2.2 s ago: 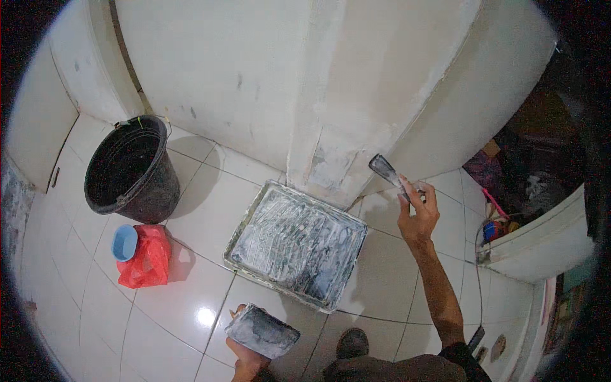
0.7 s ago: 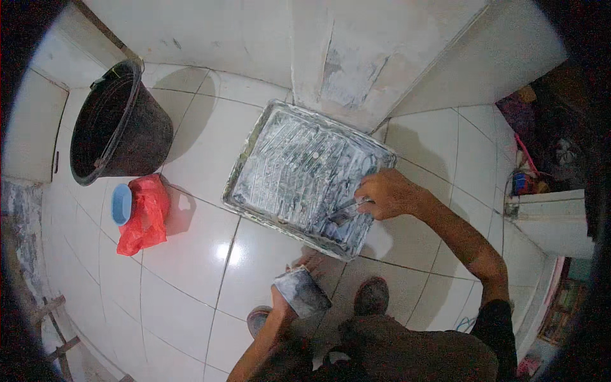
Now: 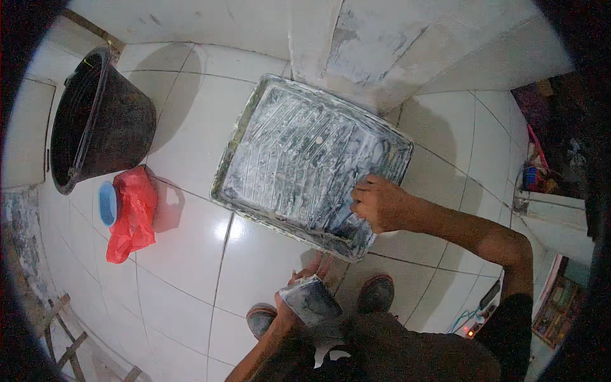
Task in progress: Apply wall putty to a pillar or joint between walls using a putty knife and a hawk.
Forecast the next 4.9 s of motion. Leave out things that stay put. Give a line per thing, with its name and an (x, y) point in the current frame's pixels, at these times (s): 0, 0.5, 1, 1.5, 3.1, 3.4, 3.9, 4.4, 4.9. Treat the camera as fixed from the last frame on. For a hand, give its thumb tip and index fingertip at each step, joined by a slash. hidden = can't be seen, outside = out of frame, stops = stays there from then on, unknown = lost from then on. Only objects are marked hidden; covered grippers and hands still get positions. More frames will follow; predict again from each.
narrow putty knife with black handle: (351, 212) (356, 195) (354, 212) (368, 221) (366, 255) (380, 250) (369, 257) (355, 245) (363, 250)
wide rectangular putty scraper (hawk): (310, 300) (309, 300) (311, 299) (310, 300) (325, 302) (323, 304) (320, 302) (316, 301) (305, 294)
left hand: (291, 268)/(310, 269) (291, 267)/(311, 267) (289, 269)/(309, 266) (292, 276)/(312, 268) (309, 277)/(325, 283) (306, 278)/(329, 280) (313, 275)/(330, 280) (308, 281)/(317, 280) (296, 271)/(315, 271)
right hand: (367, 218)/(364, 211) (367, 208)/(364, 201) (368, 215)/(366, 208) (386, 241)/(384, 225) (368, 290)/(376, 259) (380, 280)/(391, 250) (366, 292)/(378, 258) (357, 273)/(366, 249) (362, 277)/(375, 247)

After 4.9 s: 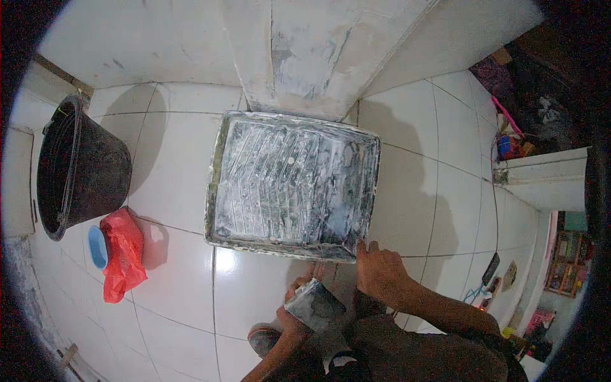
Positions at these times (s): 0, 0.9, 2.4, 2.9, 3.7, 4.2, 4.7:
narrow putty knife with black handle: (355, 250) (351, 220) (315, 217) (322, 216) (321, 217) (321, 215) (325, 214)
left hand: (300, 287)/(317, 282) (307, 290)/(313, 278) (293, 285)/(311, 283) (294, 285)/(310, 279) (291, 283)/(307, 273) (295, 284)/(311, 275) (291, 282)/(308, 271)
right hand: (362, 275)/(365, 245) (377, 231)/(359, 209) (329, 219)/(312, 217) (339, 220)/(316, 218) (342, 217)/(313, 219) (343, 214)/(319, 210) (344, 221)/(320, 219)

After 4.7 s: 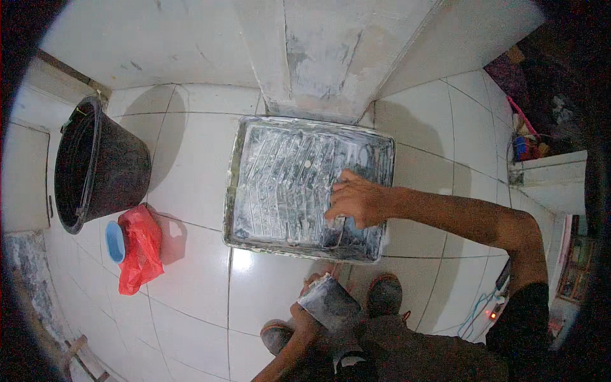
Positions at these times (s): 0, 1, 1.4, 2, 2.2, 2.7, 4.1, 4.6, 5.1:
narrow putty knife with black handle: (338, 216) (338, 220) (337, 253) (318, 321) (332, 298) (335, 310) (371, 244) (457, 108) (417, 67)
wide rectangular putty scraper (hawk): (328, 302) (326, 300) (290, 314) (271, 337) (268, 340) (238, 342) (270, 309) (275, 301) (278, 294)
left hand: (304, 283)/(321, 272) (312, 280)/(328, 270) (268, 302)/(286, 280) (235, 319)/(257, 311) (229, 321)/(250, 314) (195, 327)/(216, 326) (237, 306)/(249, 289) (249, 298)/(256, 284) (254, 293)/(262, 285)
right hand: (357, 223)/(332, 221) (356, 224)/(333, 221) (357, 251)/(341, 243) (321, 322)/(324, 323) (344, 298)/(346, 299) (357, 319)/(344, 302) (397, 268)/(378, 236) (467, 162)/(465, 120) (444, 99)/(433, 72)

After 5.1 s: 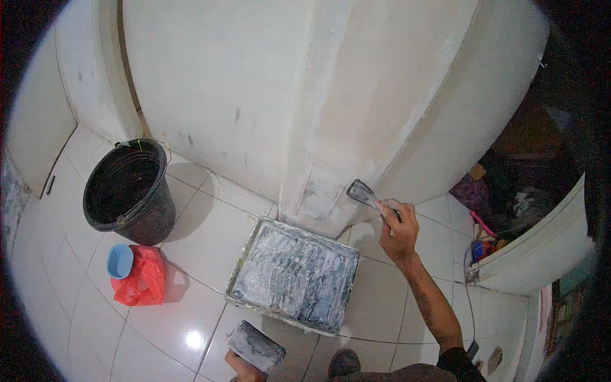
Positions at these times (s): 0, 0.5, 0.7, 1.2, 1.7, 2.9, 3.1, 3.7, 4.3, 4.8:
narrow putty knife with black handle: (373, 201) (379, 203) (372, 195) (369, 197) (379, 195) (370, 205) (366, 193) (382, 189) (396, 203) (393, 208)
right hand: (388, 218)/(381, 203) (394, 223)/(384, 204) (391, 218)/(379, 199) (387, 219)/(375, 201) (396, 218)/(386, 200) (386, 225)/(376, 207) (386, 216)/(376, 197) (400, 212)/(391, 193) (406, 223)/(399, 205) (405, 226)/(400, 209)

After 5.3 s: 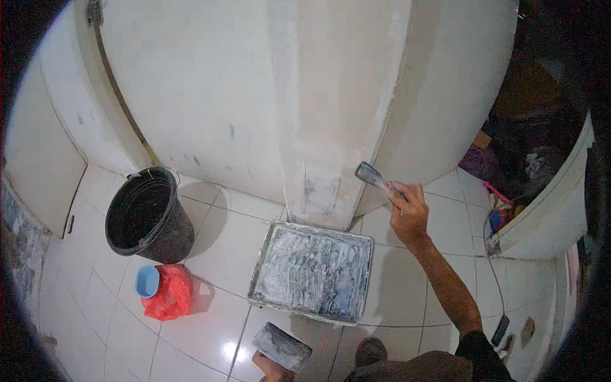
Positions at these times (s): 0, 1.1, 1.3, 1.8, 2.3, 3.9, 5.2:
narrow putty knife with black handle: (380, 181) (379, 155) (390, 162) (386, 181) (385, 193) (366, 186) (366, 244)
left hand: (256, 342)/(270, 332) (256, 340)/(269, 329) (258, 341)/(271, 329) (264, 341)/(275, 335) (270, 339)/(281, 331) (271, 340)/(284, 335) (261, 334)/(278, 321)
right hand: (397, 199)/(387, 182) (400, 177)/(390, 157) (406, 185)/(396, 166) (402, 201)/(389, 184) (400, 208)/(388, 195) (389, 206)/(372, 190) (372, 258)/(370, 251)

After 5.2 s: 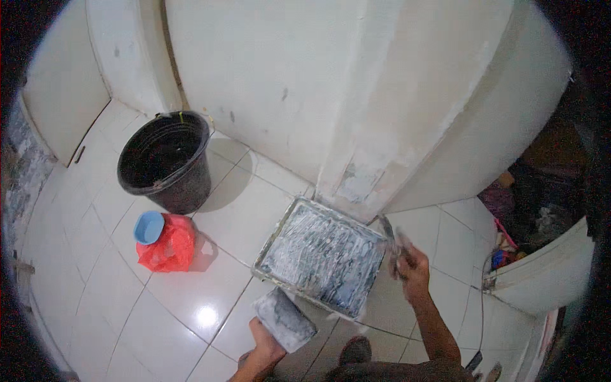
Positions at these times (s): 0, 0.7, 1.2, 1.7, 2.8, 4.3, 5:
narrow putty knife with black handle: (393, 242) (327, 310) (333, 324) (365, 270) (411, 194) (325, 316) (321, 314)
wide rectangular putty scraper (hawk): (284, 320) (283, 313) (272, 313) (279, 324) (283, 327) (276, 313) (275, 321)
left hand: (265, 307)/(284, 298) (255, 297)/(279, 288) (241, 293)/(264, 285) (248, 303)/(269, 301) (258, 308)/(273, 302) (240, 302)/(260, 290) (239, 304)/(263, 296)
right hand: (396, 257)/(394, 250) (341, 322)/(335, 310) (350, 325)/(340, 334) (368, 291)/(366, 279) (419, 211)/(420, 193) (337, 330)/(328, 316) (336, 327)/(330, 316)

